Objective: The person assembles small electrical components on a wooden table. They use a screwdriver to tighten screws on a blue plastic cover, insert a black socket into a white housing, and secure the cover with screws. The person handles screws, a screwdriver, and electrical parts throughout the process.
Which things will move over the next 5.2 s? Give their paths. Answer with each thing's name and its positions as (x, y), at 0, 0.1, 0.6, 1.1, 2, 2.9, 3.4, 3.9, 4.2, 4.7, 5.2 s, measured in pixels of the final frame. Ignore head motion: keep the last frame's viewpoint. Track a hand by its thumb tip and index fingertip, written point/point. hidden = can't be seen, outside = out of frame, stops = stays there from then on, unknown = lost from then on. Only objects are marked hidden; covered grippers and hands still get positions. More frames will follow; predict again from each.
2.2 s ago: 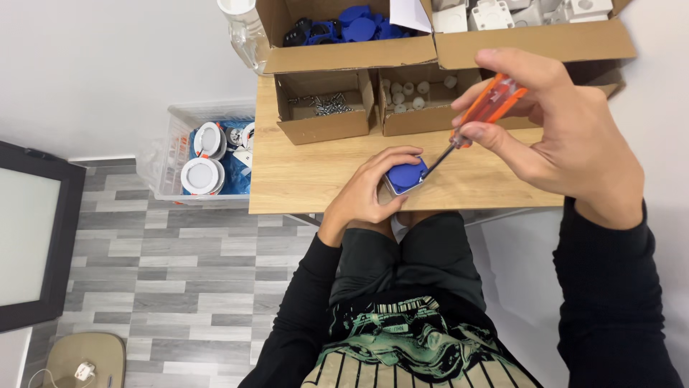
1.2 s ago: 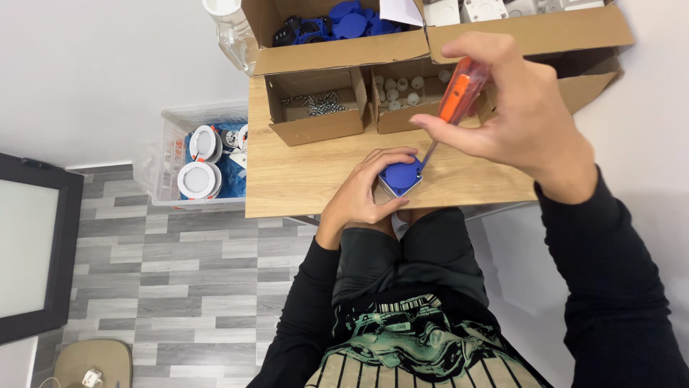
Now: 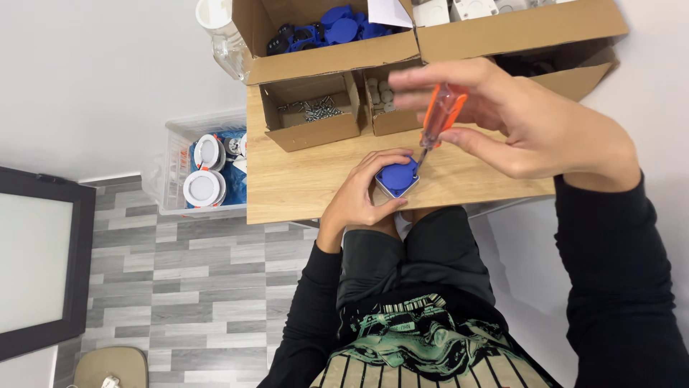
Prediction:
orange-handled screwdriver: (436, 124) (433, 125) (439, 122) (435, 135) (435, 116) (435, 123) (437, 123) (432, 129) (434, 116) (447, 109) (545, 47)
white socket housing with blue cover: (397, 178) (397, 178) (399, 178) (398, 178) (399, 177) (398, 178) (399, 179) (400, 180) (401, 181) (405, 181) (404, 163)
left hand: (408, 201)/(410, 162) (408, 200)/(410, 161) (408, 200)/(409, 163) (409, 201)/(411, 162) (409, 199)/(411, 161) (410, 200)/(411, 162) (411, 202)/(410, 162) (411, 203)/(411, 163) (415, 207)/(410, 163) (421, 204)/(410, 161) (462, 221)/(443, 194)
right hand: (453, 129)/(413, 76) (444, 136)/(410, 78) (386, 145)/(420, 71) (430, 159)/(411, 105) (426, 139)/(416, 65) (434, 145)/(411, 83) (391, 141)/(420, 80) (443, 133)/(411, 91) (419, 141)/(416, 70) (428, 115)/(443, 44) (540, 27)/outside

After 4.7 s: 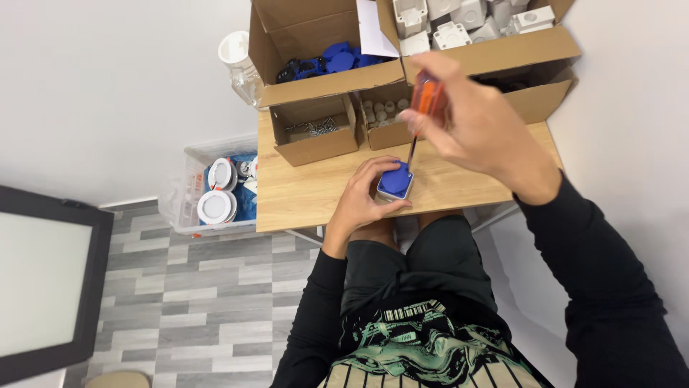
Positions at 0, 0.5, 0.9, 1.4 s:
orange-handled screwdriver: (422, 113) (482, 58) (392, 39) (348, 87)
white socket housing with blue cover: (395, 182) (395, 166) stops
left hand: (411, 205)/(400, 166) (447, 216)/(428, 191) (540, 280)/(579, 260) (534, 221)/(573, 229)
right hand: (407, 119)/(414, 62) (479, 44)/outside (390, 45)/(410, 11) (356, 99)/(355, 77)

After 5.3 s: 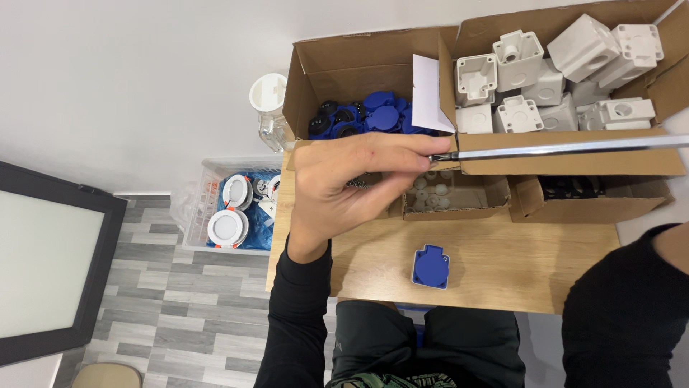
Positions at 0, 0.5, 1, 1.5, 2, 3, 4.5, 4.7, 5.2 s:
orange-handled screwdriver: hidden hidden (619, 212) (547, 212) (508, 213) (502, 214) (496, 226) stops
white socket housing with blue cover: (431, 267) (431, 267) (432, 277) (443, 264) stops
small metal screw: (433, 158) (443, 183) (468, 248) (468, 243) (463, 243) (464, 232) hidden hidden hidden
left hand: (420, 160)/(427, 168) (435, 189)/(437, 198) (407, 278)/(451, 280) (454, 285)/(443, 251) (456, 298)/(473, 238) (449, 288)/(463, 250) stops

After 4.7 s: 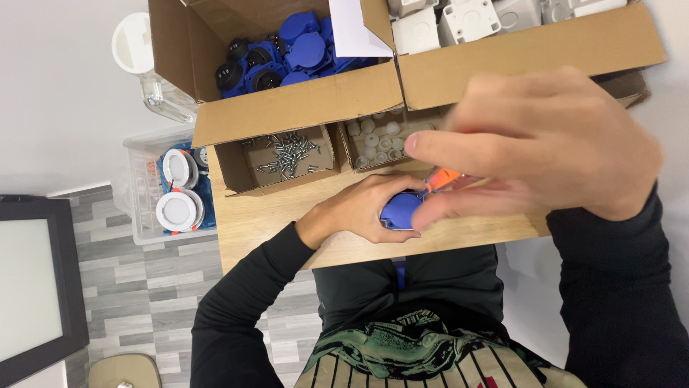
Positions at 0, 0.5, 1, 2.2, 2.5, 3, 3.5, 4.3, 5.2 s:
orange-handled screwdriver: (444, 179) (451, 175) (444, 181) (449, 180) (446, 178) (496, 216) (449, 181) (457, 191) (479, 186)
right hand: (413, 225)/(417, 147) (458, 192)/(427, 144) (464, 199)/(408, 163) (454, 201)/(424, 163) (410, 214)/(408, 148) (500, 214)/(443, 202) (409, 209)/(423, 158) (435, 194)/(417, 179) (473, 208)/(452, 173)

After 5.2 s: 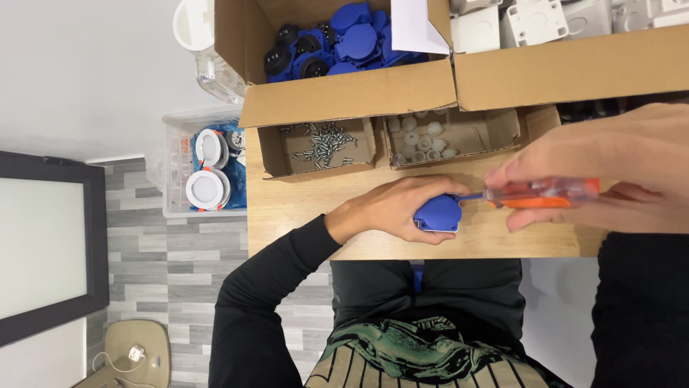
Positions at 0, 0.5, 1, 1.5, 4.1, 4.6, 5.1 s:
orange-handled screwdriver: (522, 195) (522, 189) (516, 157) (373, 160) hidden hidden outside
white socket housing with blue cover: (438, 214) (440, 212) (447, 212) (447, 213) (447, 252) (447, 252) (447, 223)
small metal screw: hidden hidden hidden hidden (417, 93) (428, 139) (490, 231)
left hand: (449, 240)/(467, 193) (452, 240)/(468, 189) (453, 240)/(461, 204) (454, 239)/(461, 210) (415, 106)/(403, 96) (433, 158)/(418, 144) (428, 235)/(478, 215)
right hand: (514, 217)/(494, 179) (523, 225)/(494, 180) (543, 150)/(494, 144) (368, 166)/(380, 155) unknown

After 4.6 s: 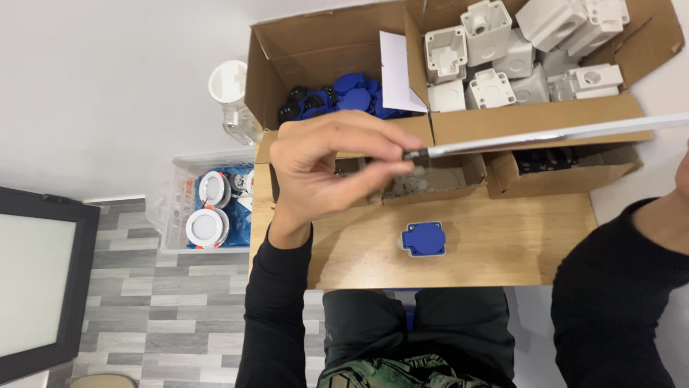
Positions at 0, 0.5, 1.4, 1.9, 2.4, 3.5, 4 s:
orange-handled screwdriver: hidden (612, 202) (500, 203) (488, 195) (487, 189) (479, 203) (480, 210)
small metal screw: (407, 155) (466, 248) (453, 227) (448, 222) (445, 214) stops
left hand: (411, 170)/(400, 158) (414, 255)/(457, 238) (435, 269)/(439, 225) (434, 273)/(450, 225) (439, 277)/(445, 229) stops

